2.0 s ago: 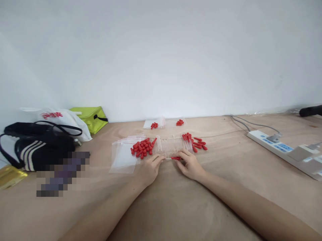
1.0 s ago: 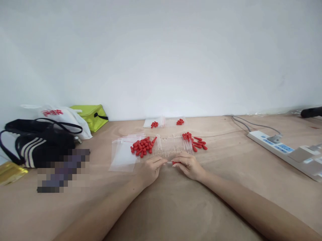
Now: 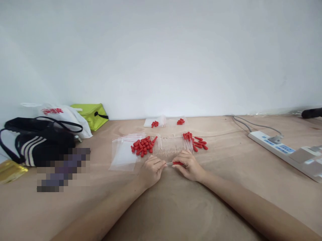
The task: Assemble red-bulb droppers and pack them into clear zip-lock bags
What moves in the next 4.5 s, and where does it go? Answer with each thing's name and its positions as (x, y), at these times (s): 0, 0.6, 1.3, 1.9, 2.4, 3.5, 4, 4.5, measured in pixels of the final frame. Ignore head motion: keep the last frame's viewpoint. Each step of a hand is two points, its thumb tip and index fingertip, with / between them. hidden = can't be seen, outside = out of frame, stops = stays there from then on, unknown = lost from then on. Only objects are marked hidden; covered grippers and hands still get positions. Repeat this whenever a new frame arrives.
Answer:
red rubber bulb: (177, 163) (179, 147) (193, 136) hidden hidden hidden hidden hidden
clear glass dropper tube: (169, 163) (173, 158) (193, 146) hidden hidden hidden hidden hidden
red rubber bulb: hidden hidden hidden (199, 138) (198, 131) (177, 160) (176, 163) (177, 166)
clear glass dropper tube: hidden hidden hidden hidden (162, 144) (168, 160) (168, 163) (169, 165)
left hand: (165, 164)/(166, 167) (171, 165)/(173, 164) (167, 164)/(169, 164) (163, 141)/(159, 141) (164, 138)/(161, 140) (160, 162)/(167, 160) (159, 164)/(169, 162) (163, 164)/(171, 164)
right hand: (173, 166)/(172, 166) (177, 150)/(177, 145) (194, 133)/(194, 136) (198, 137)/(200, 140) (198, 132)/(197, 130) (175, 163)/(172, 161) (175, 167)/(172, 166) (174, 168)/(173, 167)

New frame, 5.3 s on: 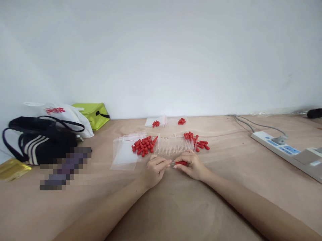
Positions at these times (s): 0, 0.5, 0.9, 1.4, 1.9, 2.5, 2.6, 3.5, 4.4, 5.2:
red rubber bulb: (182, 163) (183, 164) (182, 158) (203, 134) (195, 137) (196, 138) (196, 138) (196, 138) hidden hidden
clear glass dropper tube: (172, 164) (172, 165) (171, 161) (193, 138) (191, 147) (188, 148) (188, 148) hidden hidden hidden
red rubber bulb: hidden hidden hidden hidden hidden (201, 143) (201, 143) (190, 166) (198, 144) (184, 158)
clear glass dropper tube: hidden hidden hidden hidden hidden hidden hidden hidden (159, 140) (166, 146)
left hand: (168, 165)/(172, 163) (168, 166)/(168, 169) (168, 163)/(169, 162) (166, 163)/(168, 158) (166, 165)/(168, 163) (164, 158)/(164, 157) (163, 155)/(163, 155) (158, 144)/(156, 143) (161, 140)/(158, 140) (162, 148)/(161, 149)
right hand: (175, 168)/(175, 166) (175, 169)/(175, 168) (178, 161)/(176, 158) (198, 130)/(201, 133) (188, 133)/(195, 135) (199, 143)/(203, 145) (199, 143)/(202, 145) (193, 168)/(190, 169) (201, 146)/(195, 145) (185, 160)/(178, 156)

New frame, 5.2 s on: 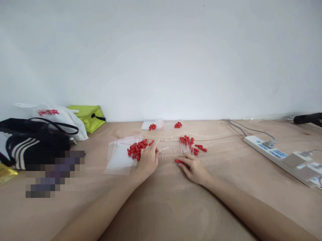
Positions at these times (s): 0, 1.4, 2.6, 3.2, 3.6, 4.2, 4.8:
red rubber bulb: (180, 162) (174, 167) (177, 158) (197, 138) (197, 139) hidden hidden
clear glass dropper tube: (163, 150) (166, 167) (169, 163) (198, 150) (202, 152) hidden hidden
left hand: (158, 151)/(157, 153) (161, 166)/(159, 175) (166, 166)/(167, 169) (167, 169)/(168, 168) (167, 170)/(168, 168) (167, 170)/(168, 168) (158, 141)/(155, 141)
right hand: (181, 164)/(174, 160) (173, 170)/(170, 170) (172, 162)/(171, 158) (196, 137)/(195, 134) (193, 139)/(193, 139) (191, 145)/(190, 144) (193, 138)/(192, 134)

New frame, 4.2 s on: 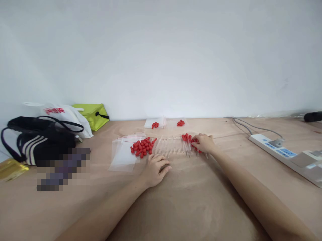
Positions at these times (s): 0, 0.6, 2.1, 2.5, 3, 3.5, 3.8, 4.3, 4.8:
red rubber bulb: hidden (199, 134) (176, 161) (176, 162) (178, 164) (176, 166) (177, 151) (193, 135) hidden
clear glass dropper tube: hidden (158, 144) (169, 161) (169, 162) (170, 165) (168, 166) (169, 156) (194, 146) hidden
left hand: (170, 168)/(171, 166) (161, 140)/(158, 140) (163, 162)/(171, 162) (164, 163)/(171, 164) (166, 164)/(166, 168) (166, 165)/(166, 169) (167, 159)/(169, 164) (168, 162)/(169, 162) (159, 157)/(158, 159)
right hand: (194, 143)/(193, 142) (196, 136)/(195, 132) (176, 162)/(171, 161) (176, 164)/(172, 164) (175, 167)/(176, 166) (172, 168)/(173, 168) (173, 154)/(173, 147) (192, 136)/(192, 134) (200, 145)/(201, 147)

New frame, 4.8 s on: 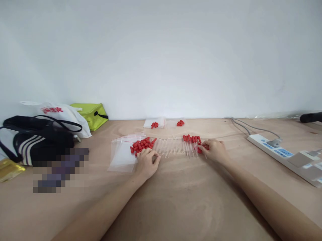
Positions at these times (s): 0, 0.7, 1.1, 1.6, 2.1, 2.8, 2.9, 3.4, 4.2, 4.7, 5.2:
red rubber bulb: (205, 146) (204, 147) (205, 145) (180, 162) (180, 161) (179, 157) (178, 157) (178, 161) (177, 166) (180, 166) (180, 162)
clear glass dropper tube: hidden (164, 145) (165, 145) (165, 146) (165, 160) (166, 158) (167, 158) (170, 160) (170, 165) stops
left hand: (159, 157)/(158, 159) (168, 145)/(164, 142) (167, 144)/(166, 142) (167, 145)/(166, 144) (172, 165)/(164, 161) (161, 159)/(163, 160) (162, 158)/(164, 160) (163, 161)/(168, 161) (163, 164)/(168, 169) (166, 165)/(166, 170) (168, 165)/(168, 170)
right hand: (200, 145)/(201, 147) (202, 147)/(201, 150) (207, 147)/(207, 151) (184, 164)/(180, 163) (178, 164)/(177, 162) (179, 159)/(176, 159) (179, 159)/(176, 160) (177, 163)/(173, 162) (175, 169)/(173, 168) (177, 169)/(177, 168) (176, 166)/(173, 163)

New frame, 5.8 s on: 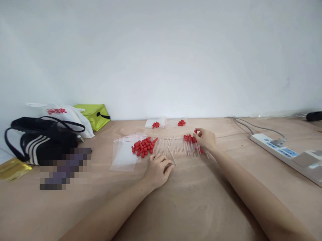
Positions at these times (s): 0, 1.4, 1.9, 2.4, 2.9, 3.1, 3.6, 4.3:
red rubber bulb: (202, 151) (189, 153) (177, 161) (178, 162) (177, 164) (177, 166) (178, 164) (179, 167)
clear glass dropper tube: (172, 156) (167, 160) (168, 162) (169, 162) (170, 164) stops
left hand: (172, 166)/(172, 167) (167, 160)/(164, 163) (164, 161)/(164, 165) (165, 162)/(165, 165) (166, 164)/(170, 167) (166, 166)/(169, 168) (167, 165)/(170, 167) (166, 166)/(166, 170)
right hand: (196, 133)/(196, 130) (194, 157)/(194, 158) (180, 164)/(173, 160) (176, 167)/(174, 163) (177, 166)/(172, 166) (177, 168)/(172, 168) stops

